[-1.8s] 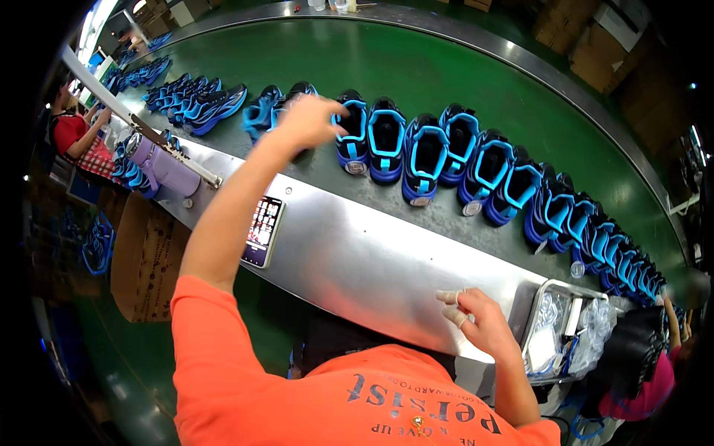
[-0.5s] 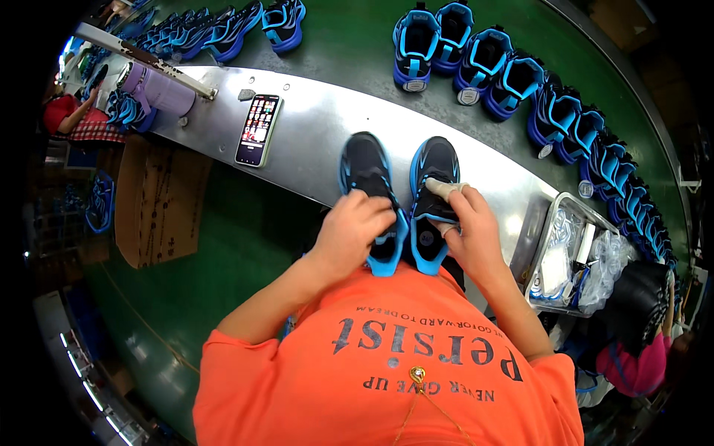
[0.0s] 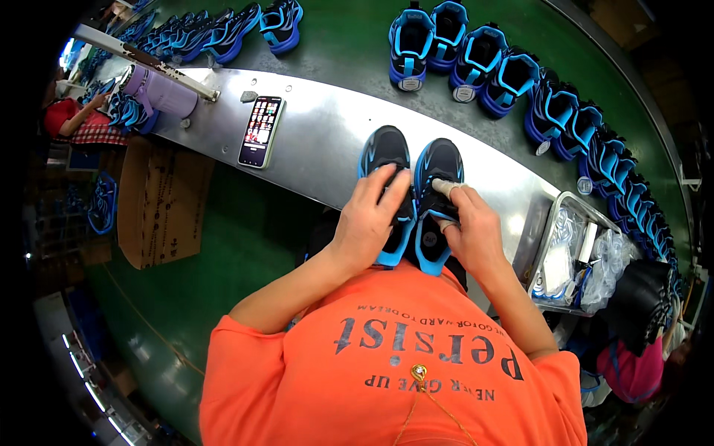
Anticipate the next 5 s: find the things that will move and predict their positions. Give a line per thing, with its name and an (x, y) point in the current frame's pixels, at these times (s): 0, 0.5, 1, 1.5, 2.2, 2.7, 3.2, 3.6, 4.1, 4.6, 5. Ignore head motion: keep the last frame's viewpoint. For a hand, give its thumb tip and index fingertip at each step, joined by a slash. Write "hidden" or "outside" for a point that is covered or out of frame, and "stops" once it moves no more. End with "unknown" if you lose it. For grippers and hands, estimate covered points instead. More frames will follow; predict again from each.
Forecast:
black and blue sneaker: (386, 192) (399, 199) (400, 200) (398, 197) (408, 203) (408, 203) (408, 203) (408, 203) (408, 203) (408, 203) (392, 204)
black and blue sneaker: (437, 203) (449, 210) (448, 209) (447, 210) (447, 212) (449, 210) (445, 211) (445, 210) (447, 211) (446, 218) (439, 215)
left hand: (387, 215)/(408, 176) (400, 236)/(415, 223) (404, 208)/(409, 199) (409, 219)/(411, 216) (439, 262)/(441, 260) (459, 245)/(461, 248) (450, 240)/(448, 248) (449, 242)/(447, 249) (450, 242)/(450, 248) (401, 218)/(405, 238) (398, 218)/(402, 205)
right hand: (442, 217)/(438, 186) (453, 252)/(442, 220) (459, 231)/(452, 200) (447, 231)/(450, 213) (450, 231)/(450, 215) (455, 223)/(456, 210) (445, 234)/(441, 213) (442, 232)/(444, 213) (445, 231)/(446, 214) (443, 244)/(436, 224) (433, 217)/(437, 195)

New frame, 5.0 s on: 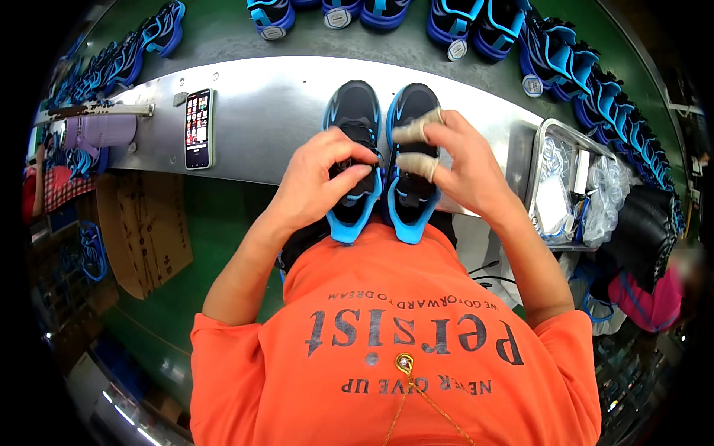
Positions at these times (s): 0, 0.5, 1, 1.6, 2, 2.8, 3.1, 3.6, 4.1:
black and blue sneaker: (354, 159) (350, 164) (347, 162) (349, 161) (341, 165) (341, 162) (342, 157) (326, 153) (328, 153)
left hand: (364, 176)/(367, 158) (338, 175)/(346, 143) (347, 181)/(350, 149) (347, 181)/(342, 154) (341, 183)/(330, 160) (317, 183)/(340, 199) (355, 192)/(352, 198) (335, 185)/(351, 187) (342, 165)/(307, 163)
right hand: (406, 165)/(405, 138) (324, 121)/(324, 87) (322, 119)/(320, 88) (326, 117)/(322, 89) (319, 122)/(309, 95) (313, 119)/(306, 98) (314, 116)/(305, 95) (331, 173)/(318, 152) (331, 193)/(320, 136)

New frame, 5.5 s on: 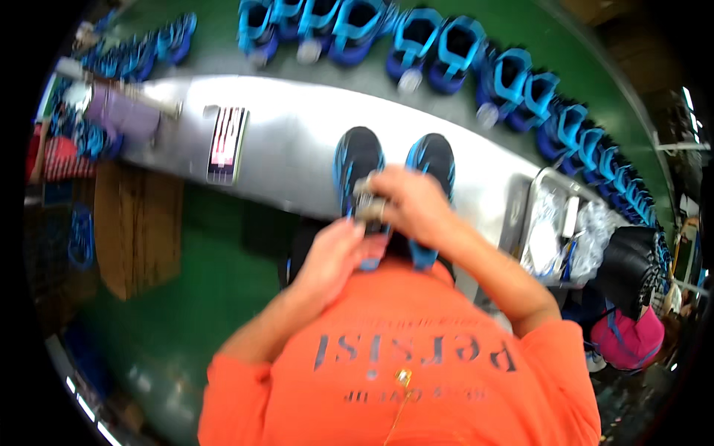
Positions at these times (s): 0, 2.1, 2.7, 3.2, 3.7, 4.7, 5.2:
black and blue sneaker: (360, 192) (353, 16) (345, 24) stops
black and blue sneaker: (318, 27) (318, 27) (380, 144) (461, 189) (487, 195) (500, 200) (500, 209)
black and blue sneaker: (359, 30) (359, 30) (413, 102) (500, 164) (526, 177) (540, 186) (544, 192)
black and blue sneaker: (258, 29) (258, 29) (258, 29) (258, 29) (258, 29) (258, 29) (240, 35)
pale green smartphone: (228, 144) (228, 144) (228, 144) (245, 143) (258, 141) (223, 141) (229, 138)
left hand: (361, 228)/(375, 220) (353, 31)/(356, 24) (383, 189)/(384, 183) (261, 174)/(233, 149) (277, 147)/(245, 132) (210, 127)/(218, 134) (278, 38)/(270, 24)
right hand: (367, 212)/(361, 190) (460, 118)/(450, 88) (431, 195)/(411, 146) (508, 243)/(498, 225) (529, 252)/(520, 229) (534, 259)/(529, 239) (524, 268)/(522, 251)

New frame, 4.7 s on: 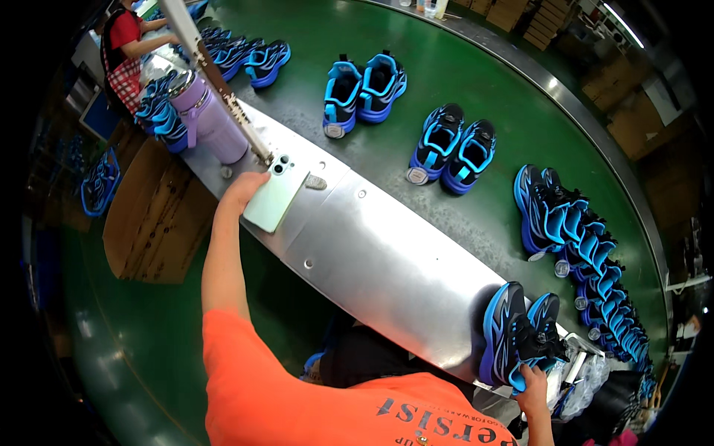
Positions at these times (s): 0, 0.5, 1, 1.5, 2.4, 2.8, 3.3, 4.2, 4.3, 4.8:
black and blue sneaker: (504, 334) (503, 341) (506, 333) (501, 351) (462, 338) (474, 348) (472, 345) stops
black and blue sneaker: (542, 331) (545, 334) (544, 339) (518, 371) (499, 357) (505, 361) (507, 362) (501, 358) stops
black and blue sneaker: (341, 97) (329, 96) (343, 201) (343, 279) stops
black and blue sneaker: (380, 87) (374, 91) (405, 181) (398, 246) stops
pale green smartphone: (276, 192) (286, 197) (300, 204) (321, 215) stops
left hand: (270, 174)/(274, 183) (364, 116)/(360, 96) (386, 227)/(369, 217) (475, 359)/(502, 330) (458, 367)/(468, 360) (479, 362)/(479, 352) (478, 360)/(486, 346) (485, 379)/(493, 374) (486, 401)/(482, 397) (497, 384)/(494, 384)
right hand: (517, 386)/(518, 370) (506, 392)/(509, 378) (505, 383)/(509, 371) (513, 395)/(534, 373) (482, 377)/(489, 362) (485, 394)/(496, 365) (500, 382)/(503, 366) (500, 370)/(505, 353) (495, 380)/(498, 364) (500, 377)/(503, 361)

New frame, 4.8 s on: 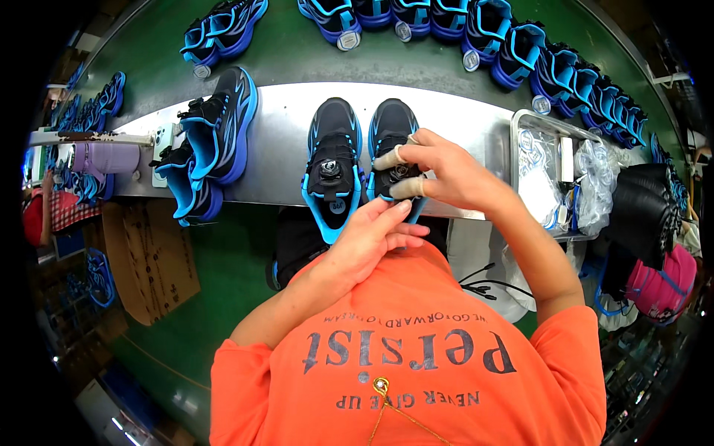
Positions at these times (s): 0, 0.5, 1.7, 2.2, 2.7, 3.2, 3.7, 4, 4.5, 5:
black and blue sneaker: (332, 167) (332, 167) (332, 167) (336, 177) (337, 178) (336, 178) (335, 177) (335, 169) (337, 166) (321, 148)
black and blue sneaker: (396, 162) (396, 162) (395, 167) (394, 172) (394, 172) (394, 172) (394, 172) (394, 172) (392, 167) (374, 153)
left hand: (404, 202)/(413, 206) (405, 205)/(412, 211) (396, 210)/(407, 214) (343, 193)/(353, 171) (336, 189)/(348, 167) (334, 196)/(351, 164) (328, 198)/(343, 179) (320, 212)/(323, 198) (385, 210)/(382, 199) (366, 206)/(364, 191)
right hand: (398, 191)/(390, 168) (394, 192)/(393, 170) (391, 185)/(395, 162) (308, 128)/(307, 110) (307, 130)/(304, 112) (311, 130)/(305, 114) (312, 130)/(305, 114) (384, 110)/(371, 91) (396, 182)/(390, 159) (320, 33)/(320, 8)

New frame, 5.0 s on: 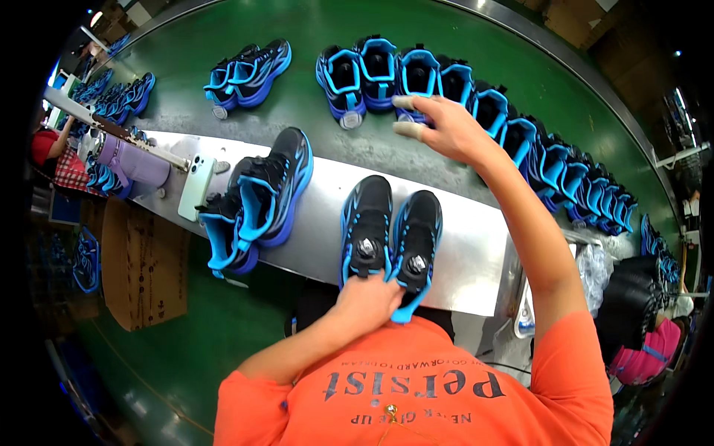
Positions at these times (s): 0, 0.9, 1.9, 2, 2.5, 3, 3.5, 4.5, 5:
black and blue sneaker: (366, 234) (292, 55) (307, 78) stops
black and blue sneaker: (415, 251) (327, 72) (367, 102) stops
black and blue sneaker: (340, 84) (475, 92) (390, 268) (393, 274) (395, 270) (402, 272) stops
black and blue sneaker: (377, 72) (547, 85) (441, 269) stops
left hand: (400, 295)/(399, 282) (340, 50)/(333, 47) (379, 297)/(404, 285) (384, 302)/(407, 291) (404, 305)/(419, 290) (394, 297)/(419, 276) (404, 307)/(427, 291) (419, 290)/(426, 282) (416, 292)/(425, 281)
right hand: (397, 132)/(399, 102) (516, 153)/(523, 135) (452, 280)/(446, 256) (457, 293)/(449, 266) (451, 310)/(433, 290) (461, 305)/(451, 279) (458, 310)/(449, 300) (452, 301)/(448, 283) (450, 295)/(457, 281)

